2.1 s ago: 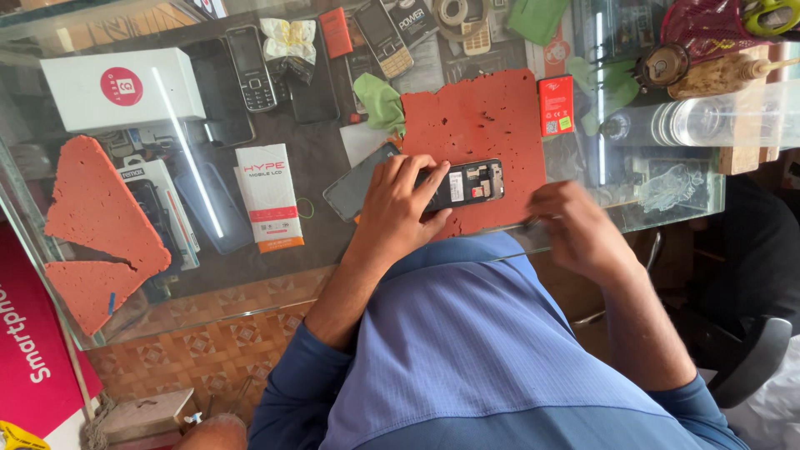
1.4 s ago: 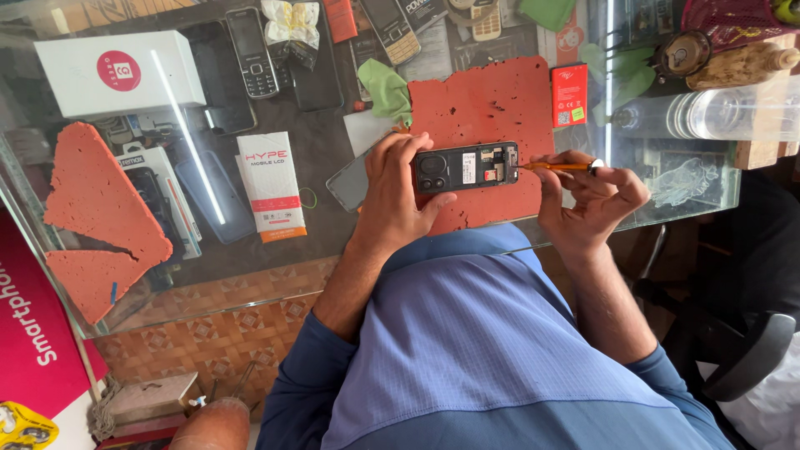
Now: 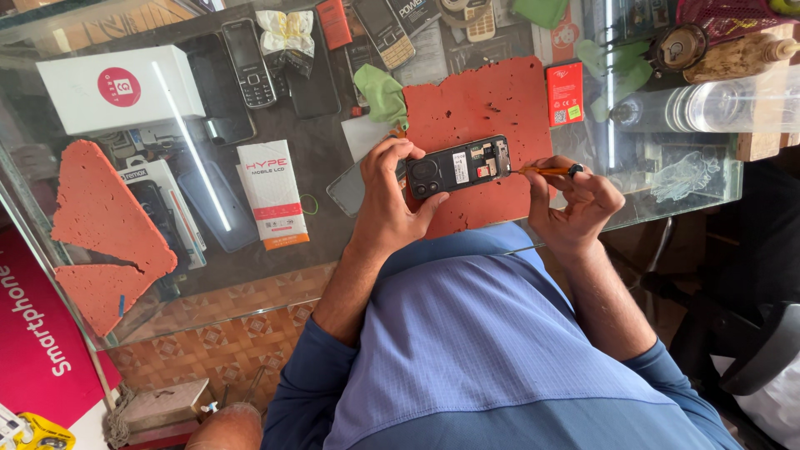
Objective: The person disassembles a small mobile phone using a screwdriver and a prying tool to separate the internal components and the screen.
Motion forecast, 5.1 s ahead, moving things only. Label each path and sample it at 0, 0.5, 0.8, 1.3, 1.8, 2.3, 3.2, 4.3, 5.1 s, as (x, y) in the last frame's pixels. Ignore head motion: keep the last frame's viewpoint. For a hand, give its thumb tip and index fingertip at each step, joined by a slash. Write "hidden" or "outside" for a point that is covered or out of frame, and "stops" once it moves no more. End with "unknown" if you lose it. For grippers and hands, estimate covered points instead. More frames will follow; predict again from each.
small black mobile phone body: (458, 167) (458, 169) (458, 167) (457, 168) (458, 170) (459, 167) (460, 170) (467, 181) (459, 187)
orange screwdriver: (550, 171) (539, 175) (534, 169) (523, 208) (593, 136) (565, 117) (567, 101) (622, 110) (622, 110)
left hand: (446, 194)/(409, 143) (447, 195)/(411, 145) (447, 193)/(410, 145) (443, 195)/(413, 144) (446, 196)/(417, 147) (445, 197)/(425, 148) (448, 196)/(428, 148) (456, 217)/(443, 162) (465, 201)/(455, 182)
right hand: (533, 174)/(577, 177) (522, 174)/(551, 165) (524, 167)/(549, 153) (511, 196)/(508, 183) (567, 135)/(593, 128) (538, 125)/(562, 104) (547, 103)/(562, 95) (487, 186)/(514, 148) (475, 187)/(482, 147)

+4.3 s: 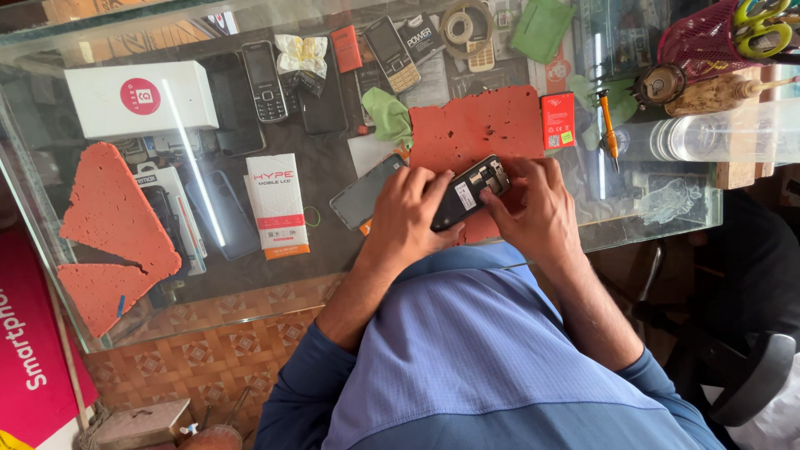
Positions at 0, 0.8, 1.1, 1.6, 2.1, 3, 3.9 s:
small black mobile phone body: (469, 194) (461, 198) (457, 209) (454, 209) (454, 208) (448, 184) (441, 149)
left hand: (456, 227)/(447, 174) (466, 212)/(457, 193) (463, 206)/(467, 191) (467, 194)/(472, 196) (468, 193)/(472, 192) (456, 191)/(456, 181) (447, 168)/(439, 146)
right hand: (487, 198)/(513, 164) (476, 198)/(484, 160) (484, 190)/(465, 160) (483, 181)/(460, 154) (481, 178)/(459, 152) (471, 183)/(464, 169) (526, 159)/(528, 133)

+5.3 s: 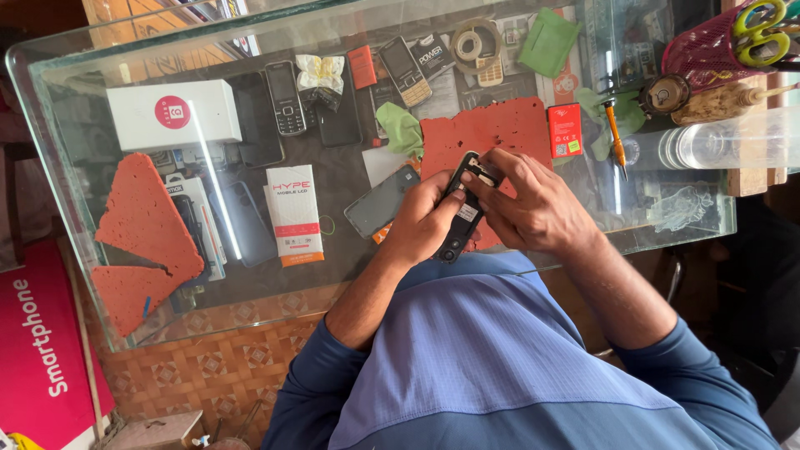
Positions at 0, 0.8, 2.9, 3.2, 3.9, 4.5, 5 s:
small black mobile phone body: (465, 206) (460, 194) (441, 159) (440, 159) (433, 160) stops
thin metal prying tool: hidden hidden hidden hidden (565, 185) (539, 207) (565, 167)
left hand: (461, 188)/(473, 196) (446, 174)/(471, 172) (434, 158)/(410, 110) (434, 158)/(405, 115) (454, 171)/(403, 134) (454, 169)/(406, 146) (455, 168)/(408, 145)
right hand: (486, 202)/(467, 176) (503, 172)/(495, 157) unknown

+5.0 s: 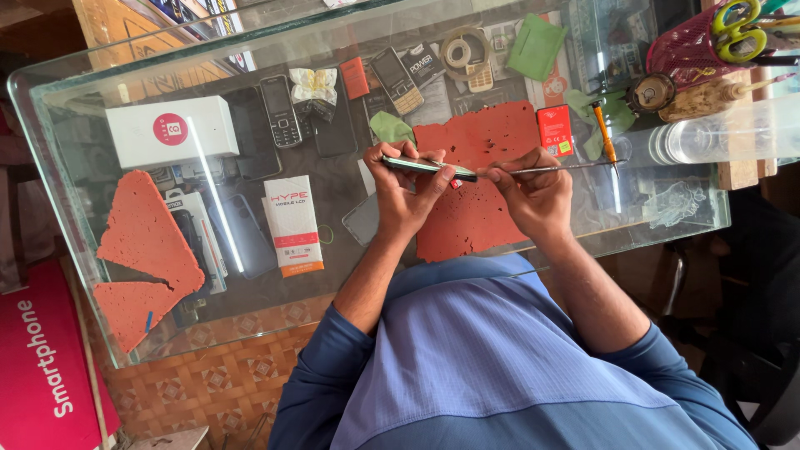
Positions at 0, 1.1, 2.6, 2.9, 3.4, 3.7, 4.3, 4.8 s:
small black mobile phone body: (428, 169) (420, 164) (426, 168) (421, 163) (448, 177) (440, 179) (463, 181) (465, 183)
thin metal prying tool: (556, 167) (508, 192) (511, 205) (499, 243) (545, 152) (569, 213) (574, 217) (585, 238)
mint green phone front housing: (429, 166) (421, 162) (427, 165) (422, 161) (450, 174) (441, 176) (465, 179) (467, 180)
left hand: (449, 173)/(402, 153) (458, 182)/(409, 147) (469, 183)/(422, 150) (464, 182)/(416, 148) (466, 178)/(431, 141) (470, 187)/(419, 143) (485, 188)/(455, 152) (486, 188)/(457, 158)
right hand: (493, 172)/(506, 172) (457, 181)/(472, 179) (457, 184)/(476, 187) (440, 186)/(459, 192) (480, 162)/(496, 165) (490, 195)/(513, 197) (513, 195)/(532, 200) (509, 196)/(529, 202)

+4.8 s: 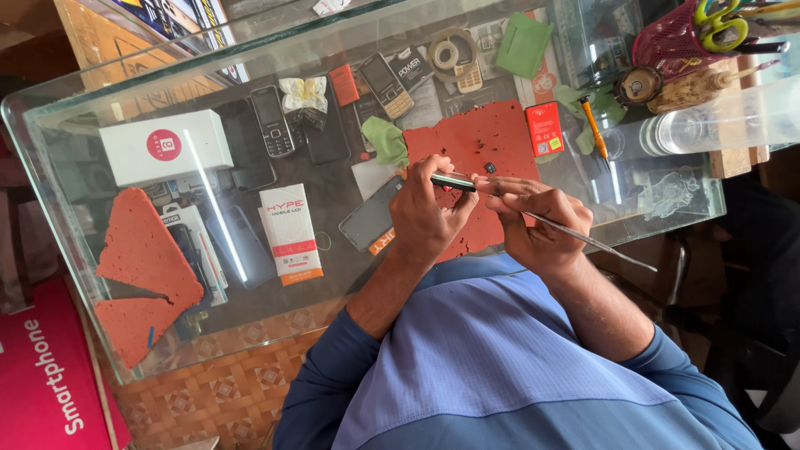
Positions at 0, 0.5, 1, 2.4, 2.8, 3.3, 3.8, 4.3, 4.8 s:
small black mobile phone body: (454, 183) (453, 186) (449, 185) (455, 175) (435, 183) (402, 173) (404, 173) (406, 170) (420, 172)
thin metal prying tool: (572, 233) (559, 205) (553, 253) (515, 207) (504, 220) (521, 230) (539, 201) (505, 210) (509, 219)
mint green phone front housing: (455, 180) (454, 183) (451, 182) (456, 170) (433, 180) (402, 170) (404, 170) (406, 167) (420, 169)
left hand: (475, 187)/(444, 159) (477, 186)/(442, 159) (475, 183)/(443, 160) (455, 214)/(394, 151) (453, 200)/(400, 142) (435, 181)/(367, 141) (435, 178)/(368, 145) (441, 175)/(374, 142) (448, 183)/(392, 140)
right hand: (496, 194)/(515, 199) (502, 191)/(519, 195) (479, 198)/(497, 204) (495, 183)/(490, 172) (485, 197)/(481, 192) (477, 197)/(474, 179) (482, 194)/(481, 186) (472, 194)/(469, 191) (471, 196)/(472, 191)

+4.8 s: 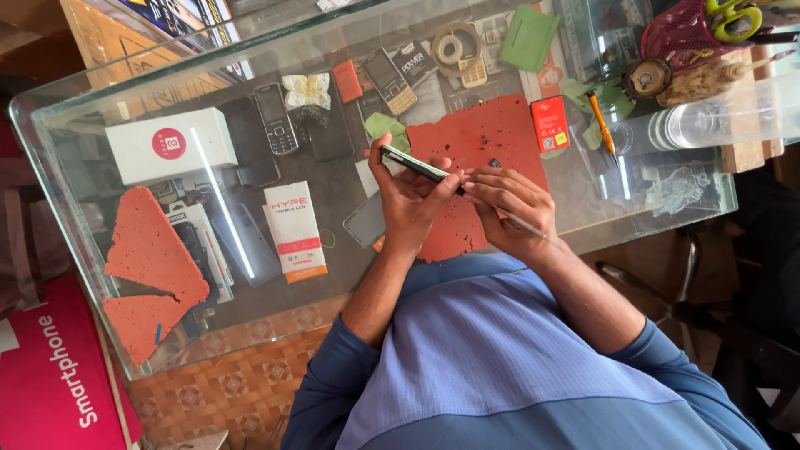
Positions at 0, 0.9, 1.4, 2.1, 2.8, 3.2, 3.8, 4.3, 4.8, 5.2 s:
small black mobile phone body: (421, 170) (422, 173) (431, 178) (442, 184) (427, 178) (424, 173) (420, 170) (419, 163) (468, 206) (445, 203)
thin metal prying tool: (510, 216) (489, 200) (497, 179) (546, 143) (560, 145) (545, 203) (490, 255) (519, 235) (554, 197) (504, 226)
mint green phone front housing: (421, 166) (421, 168) (432, 172) (458, 181) (487, 168) stops
left hand: (450, 180)/(393, 137) (458, 190)/(405, 145) (462, 193)/(411, 140) (470, 197)/(424, 143) (430, 188)/(408, 147) (429, 174)/(417, 147) (444, 174)/(407, 140) (403, 168)/(393, 143) (457, 207)/(460, 176) (423, 200)/(440, 165)
right hand: (472, 194)/(473, 189) (453, 190)/(451, 181) (458, 177)/(459, 168) (469, 161)/(465, 154) (521, 115)/(514, 108) (498, 167)/(494, 157) (446, 226)/(455, 199) (479, 191)/(470, 180) (486, 165)/(492, 171) (461, 204)/(470, 154)

